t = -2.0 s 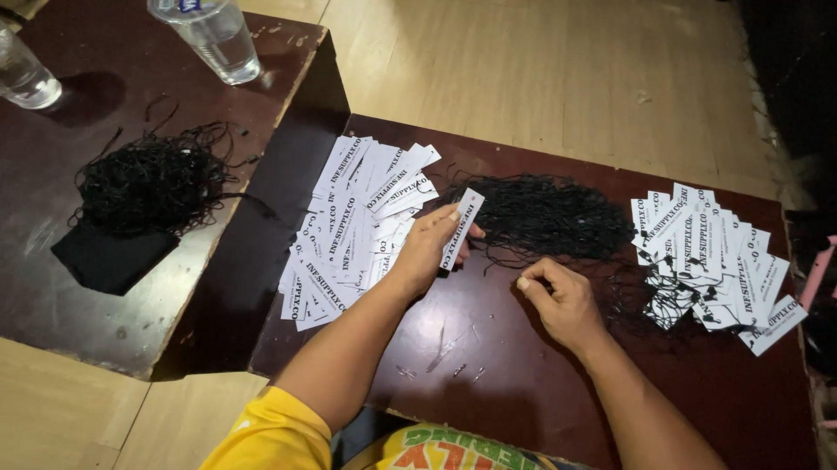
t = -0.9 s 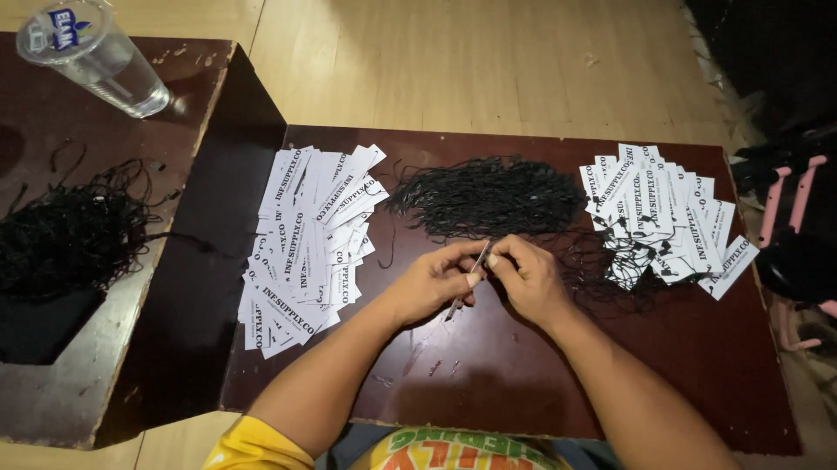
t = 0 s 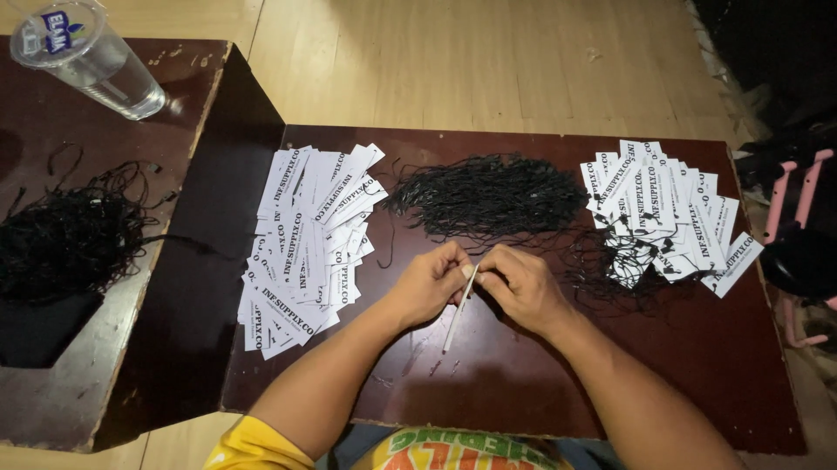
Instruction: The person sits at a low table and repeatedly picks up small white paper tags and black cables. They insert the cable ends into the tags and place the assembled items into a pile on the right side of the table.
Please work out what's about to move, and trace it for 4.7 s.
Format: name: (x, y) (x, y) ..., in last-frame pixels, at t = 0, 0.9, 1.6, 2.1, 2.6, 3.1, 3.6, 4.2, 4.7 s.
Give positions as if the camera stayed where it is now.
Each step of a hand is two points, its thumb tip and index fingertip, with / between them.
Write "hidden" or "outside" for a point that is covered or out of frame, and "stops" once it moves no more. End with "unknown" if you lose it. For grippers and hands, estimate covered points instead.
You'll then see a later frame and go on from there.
white printed paper tag: (460, 308) (454, 294) (486, 236) (499, 220) (517, 205) (524, 199) (520, 199) (534, 192) (545, 192)
thin black cord: (472, 273) (469, 268) (463, 253) (469, 256) (486, 259) (487, 253) (482, 261) (489, 255) (505, 249)
left hand: (469, 269)/(470, 275) (467, 264)/(467, 269) (444, 238)/(443, 244) (444, 238)/(442, 243) (467, 275)/(462, 263) (464, 265)/(462, 273) (455, 261)/(450, 268) (460, 266)/(459, 259) (458, 261)/(457, 252)
right hand: (479, 270)/(478, 271) (487, 273)/(477, 276) (494, 256)/(495, 259) (497, 254)/(498, 252) (511, 242)/(513, 241) (516, 237)/(519, 236) (525, 231)/(525, 232) (536, 225)/(535, 228) (560, 226)/(565, 208)

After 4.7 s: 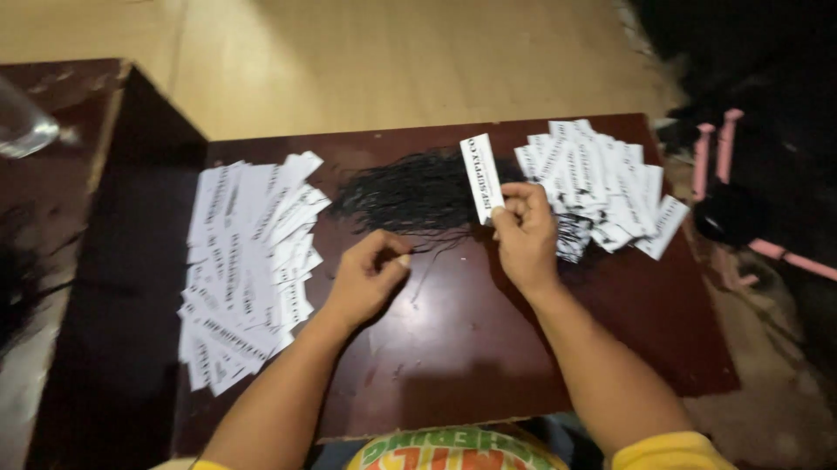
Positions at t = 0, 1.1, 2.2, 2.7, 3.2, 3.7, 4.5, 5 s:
white printed paper tag: (483, 179) (584, 166) hidden hidden hidden hidden hidden hidden
left hand: (406, 259)/(405, 250) (402, 258)/(404, 257) (400, 256)/(402, 254) (404, 257)/(404, 255) (407, 258)/(406, 256) (409, 259)/(405, 255) (501, 298)/(501, 242) (478, 269)/(454, 221)
right hand: (501, 210)/(504, 192) (605, 188)/(605, 192) (535, 211)/(528, 205) (525, 227)/(521, 213) (518, 233)/(528, 218) (532, 258)/(540, 247) (562, 256)/(560, 243) (562, 259)/(563, 248)

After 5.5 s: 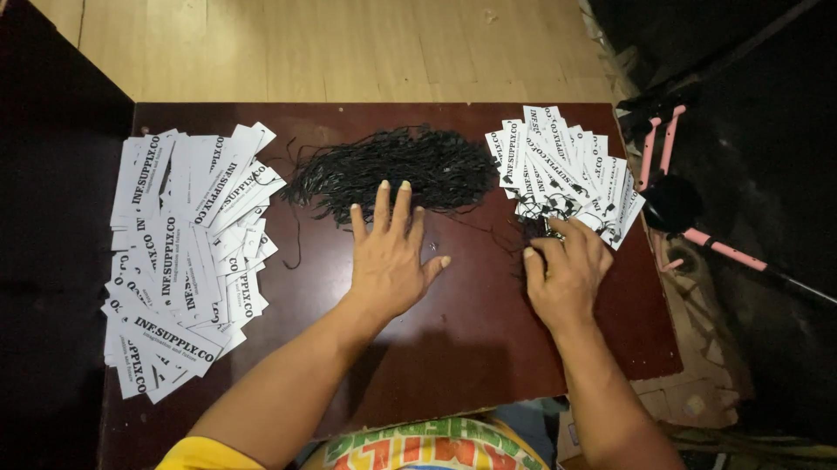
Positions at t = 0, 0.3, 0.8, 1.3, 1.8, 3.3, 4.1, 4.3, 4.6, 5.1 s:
thin black cord: hidden hidden hidden hidden hidden hidden hidden (402, 209) (414, 203) (413, 182)
left hand: (448, 260)/(420, 213) (454, 269)/(439, 214) (472, 284)/(479, 235) (491, 250)/(484, 257) (428, 246)/(433, 242) (384, 176)/(378, 175) (400, 215)/(395, 218) (398, 208)/(394, 216) (398, 210)/(393, 210) (363, 190)/(361, 191)
right hand: (530, 249)/(535, 248) (511, 248)/(516, 240) (517, 251)/(519, 253) (509, 255)/(509, 248) (504, 253)/(511, 243) (403, 201)/(412, 152) (402, 223)/(392, 189) (410, 217)/(393, 200) (431, 193)/(421, 190) (464, 171)/(454, 171)

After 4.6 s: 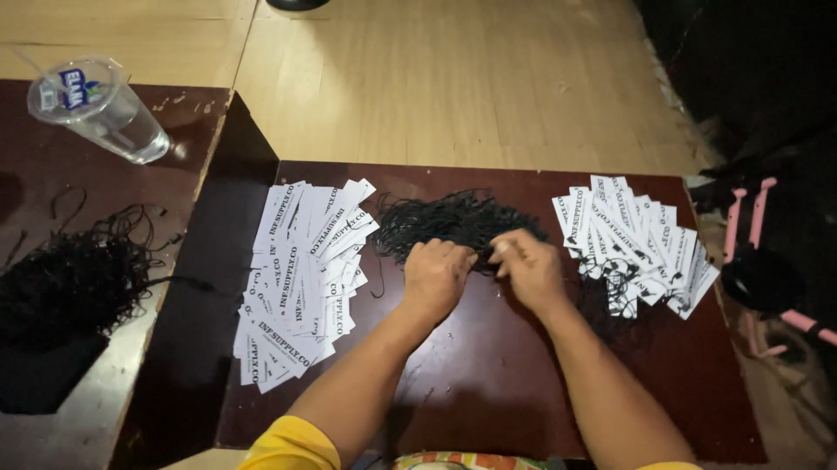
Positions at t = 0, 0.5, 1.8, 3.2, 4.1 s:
thin black cord: (487, 253) (487, 235) (476, 262) (459, 303) (467, 301)
left hand: (472, 258)/(468, 257) (444, 239)/(441, 239) (424, 240)/(423, 242) (456, 299)/(460, 274) (351, 242)/(334, 230)
right hand: (502, 246)/(493, 243) (533, 229)/(524, 228) (535, 292)/(527, 295) (462, 309)/(460, 304) (469, 301)/(471, 304)

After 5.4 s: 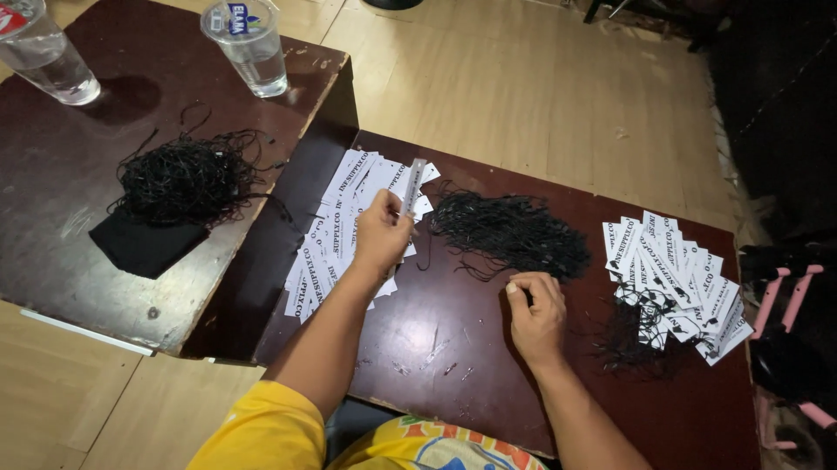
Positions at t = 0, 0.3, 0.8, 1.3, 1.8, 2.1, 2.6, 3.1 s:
white printed paper tag: (412, 191) (440, 219) (485, 259) (511, 282) (516, 278) (506, 303) (503, 303) (514, 320)
thin black cord: (510, 283) (509, 285) (509, 283) (508, 292) (528, 279) (525, 278) (521, 282) (510, 284)
left hand: (414, 218)/(409, 215) (442, 244)/(425, 242) (479, 282)/(493, 230) (501, 289)/(519, 277) (516, 268)/(532, 257) (513, 295)/(528, 270) (513, 295)/(525, 276) (509, 287)/(513, 285)
right hand: (514, 285)/(511, 291) (513, 284)/(511, 290) (513, 283)/(511, 290) (507, 285)/(506, 295) (532, 280)/(531, 285) (528, 281)/(528, 285) (526, 282)/(529, 285) (524, 288)/(516, 291)

